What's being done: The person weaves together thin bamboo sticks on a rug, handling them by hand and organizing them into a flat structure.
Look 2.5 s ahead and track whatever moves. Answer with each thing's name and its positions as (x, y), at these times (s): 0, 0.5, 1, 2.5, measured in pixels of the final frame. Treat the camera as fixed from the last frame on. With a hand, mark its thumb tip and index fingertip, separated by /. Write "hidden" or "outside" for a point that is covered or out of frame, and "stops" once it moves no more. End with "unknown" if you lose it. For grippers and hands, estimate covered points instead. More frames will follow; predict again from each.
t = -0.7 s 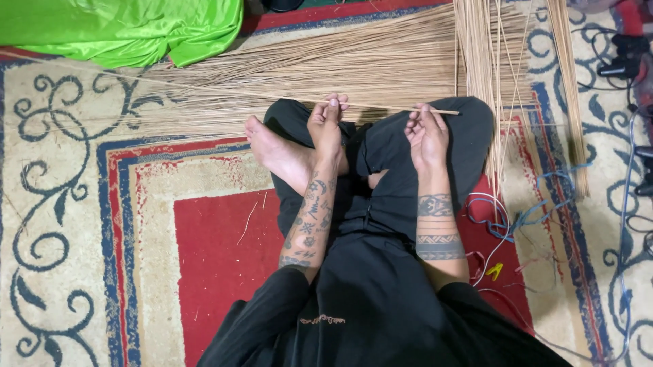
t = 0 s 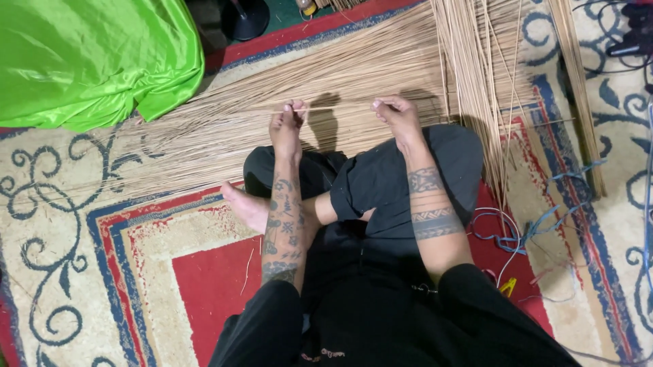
thin bamboo stick: (230, 115) (307, 60) (518, 79) hidden
left hand: (286, 105)/(292, 100) (352, 129)/(342, 105) (348, 134)/(340, 118) (321, 110)/(318, 112)
right hand: (374, 103)/(377, 99) (370, 103)/(363, 101) (513, 99)/(517, 83) (379, 92)/(370, 100)

